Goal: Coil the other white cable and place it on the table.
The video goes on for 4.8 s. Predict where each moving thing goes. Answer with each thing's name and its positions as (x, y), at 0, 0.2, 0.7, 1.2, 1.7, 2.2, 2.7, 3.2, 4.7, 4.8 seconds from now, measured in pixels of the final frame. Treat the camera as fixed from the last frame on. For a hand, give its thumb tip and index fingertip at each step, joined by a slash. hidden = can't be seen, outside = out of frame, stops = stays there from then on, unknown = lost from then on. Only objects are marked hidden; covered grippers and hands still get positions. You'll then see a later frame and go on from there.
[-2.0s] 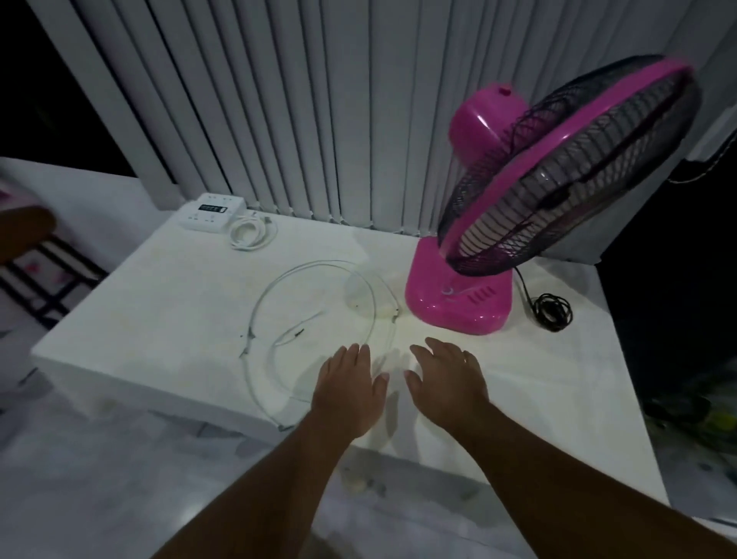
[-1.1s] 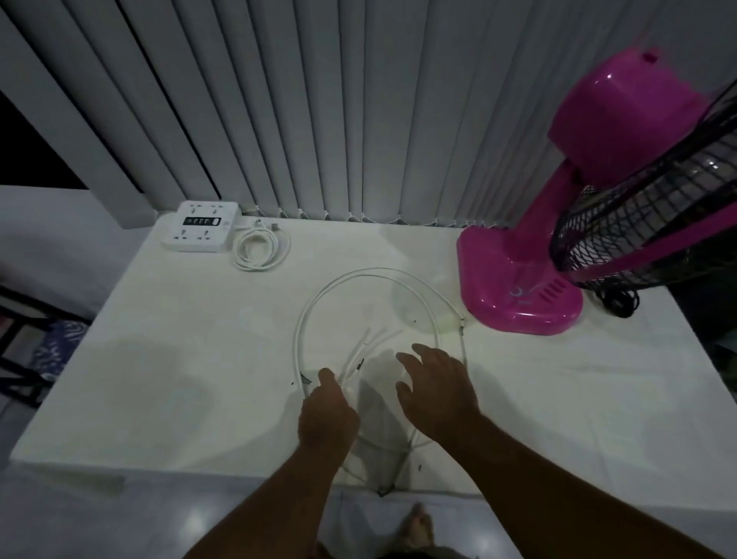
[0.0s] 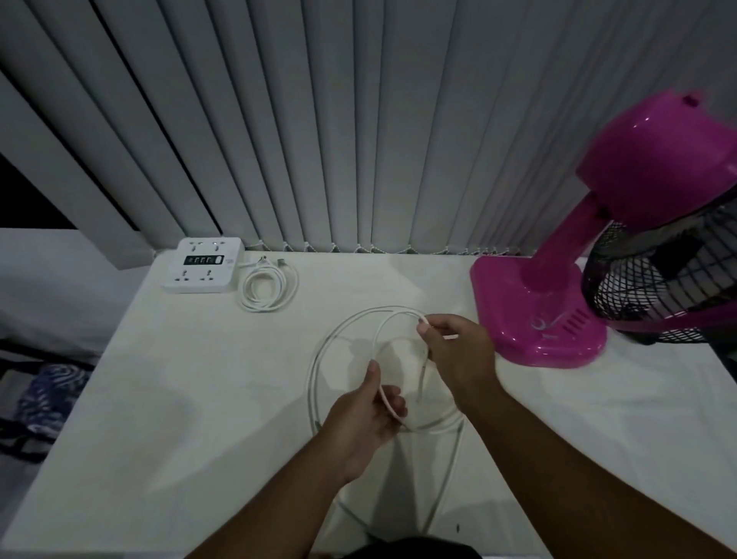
long white cable: (391, 386) (389, 390) (386, 391) (387, 397) (383, 403) stops
left hand: (377, 364)/(402, 394) (374, 357)/(405, 403) (351, 357)/(369, 367) (361, 354)/(348, 357) (358, 364)/(358, 347) (350, 373)/(362, 344) (359, 365)/(369, 352) (353, 374)/(364, 356) (363, 368)/(375, 366) (362, 370)/(372, 368)
right hand: (419, 325)/(420, 321) (412, 327)/(415, 326) (394, 375)/(401, 356) (405, 341)/(415, 357) (410, 356)/(397, 365) (402, 353)/(391, 356) (388, 343)/(388, 351) (394, 356)/(384, 372) (385, 359)/(372, 350) (384, 357)/(375, 347)

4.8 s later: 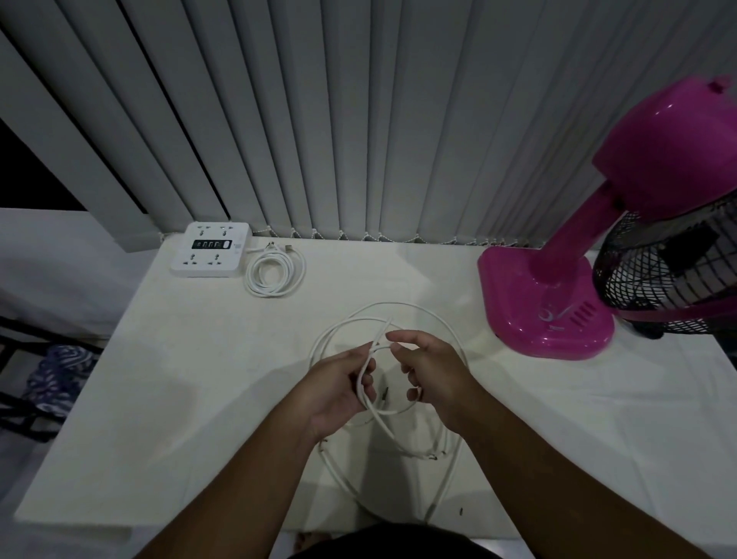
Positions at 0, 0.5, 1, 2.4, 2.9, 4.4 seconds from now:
long white cable: (389, 394) (386, 393) (383, 392) (386, 388) (387, 377) (389, 386)
left hand: (371, 355)/(381, 353) (373, 343)/(379, 344) (351, 348)/(363, 352) (367, 344)/(376, 347) (345, 366)/(384, 355) (363, 379)/(372, 378)
right hand: (393, 343)/(384, 333) (390, 335)/(384, 337) (403, 342)/(398, 346) (394, 338)/(385, 340) (415, 337)/(403, 338) (390, 350)/(401, 333)

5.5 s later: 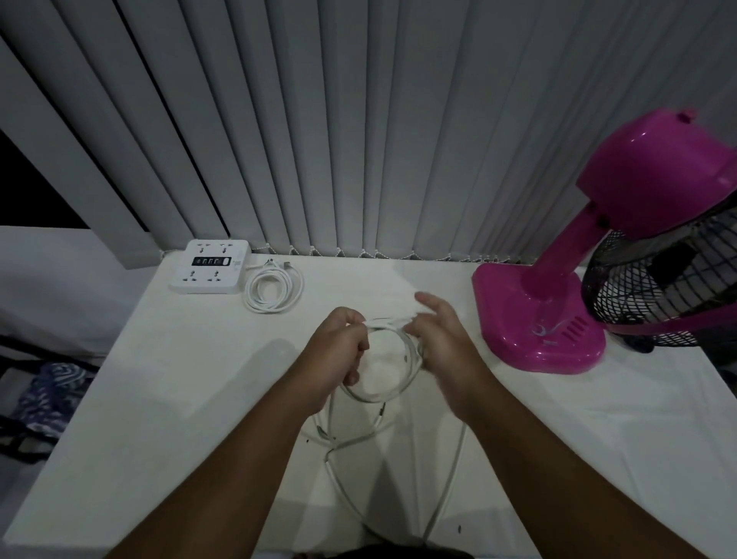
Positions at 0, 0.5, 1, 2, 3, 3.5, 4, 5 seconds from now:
long white cable: (383, 378) (387, 371) (385, 389) (386, 377) (391, 386) (393, 374) (379, 388) (378, 399)
left hand: (360, 343)/(365, 334) (379, 361)/(382, 349) (364, 348)/(373, 351) (355, 353)/(388, 369) (350, 355)/(386, 359) (375, 377)/(390, 364) (353, 371)/(366, 368) (353, 381)/(369, 378)
right hand: (406, 324)/(410, 296) (409, 304)/(393, 331) (391, 325)/(378, 327) (409, 328)/(397, 337) (394, 336)/(391, 352) (416, 333)/(403, 343) (379, 355)/(377, 342) (388, 379)/(378, 360)

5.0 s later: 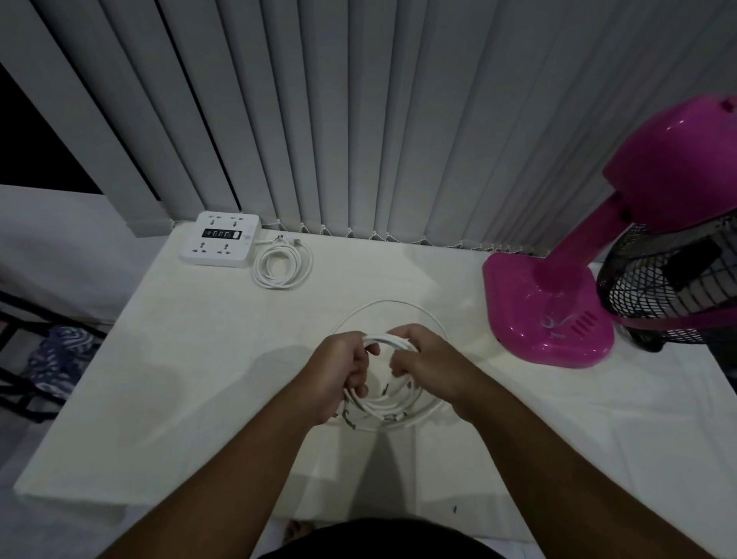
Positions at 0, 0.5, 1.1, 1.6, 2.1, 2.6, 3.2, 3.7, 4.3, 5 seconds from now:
long white cable: (385, 378) (387, 359) (393, 360) (388, 367) (394, 356) (396, 343) (401, 345) (426, 314) (401, 345) (382, 356)
left hand: (360, 359)/(377, 356) (373, 365)/(381, 353) (377, 349)/(393, 350) (366, 366)/(372, 362) (375, 355)/(386, 353) (382, 358)/(390, 345) (387, 331)/(390, 324) (422, 299)/(398, 278) (385, 318)/(391, 302) (360, 334)/(360, 335)
right hand: (395, 359)/(386, 340) (405, 370)/(399, 366) (412, 353)/(407, 348) (400, 376)/(401, 373) (407, 354)/(431, 310) (418, 355)/(415, 353) (417, 337)/(409, 332) (443, 294)/(431, 292) (418, 326)/(404, 309) (392, 355)/(400, 307)

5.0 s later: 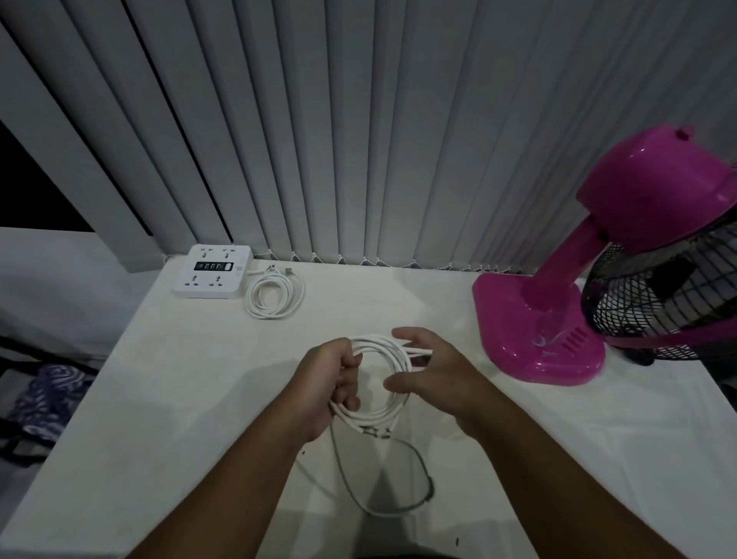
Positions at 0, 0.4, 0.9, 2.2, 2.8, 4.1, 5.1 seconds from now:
long white cable: (373, 386) (383, 394) (377, 402) (385, 385) (396, 382) (380, 394) (414, 422)
left hand: (351, 364)/(350, 366) (367, 370)/(375, 369) (353, 386)/(361, 381) (360, 385)/(369, 379) (331, 348)/(380, 360) (355, 386)/(356, 379) (411, 389)/(415, 395)
right hand: (383, 384)/(389, 334) (403, 379)/(388, 370) (391, 394)/(381, 379) (397, 396)/(390, 387) (414, 384)/(407, 374) (384, 382)/(381, 365) (436, 409)/(431, 377)

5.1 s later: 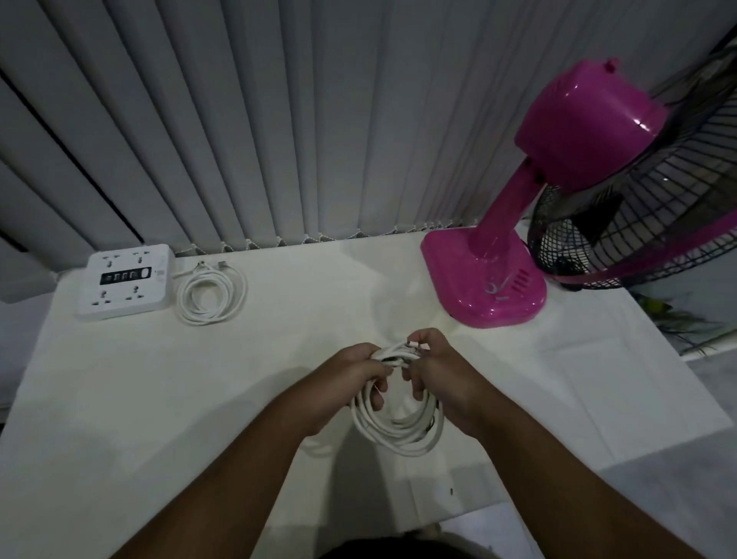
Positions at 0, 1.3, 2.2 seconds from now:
long white cable: (397, 400) (621, 344) (610, 327)
left hand: (389, 368)/(393, 372) (605, 331)/(582, 315) (615, 340)/(592, 308)
right hand: (417, 382)/(404, 350) (627, 320)/(622, 327) (620, 337)/(616, 311)

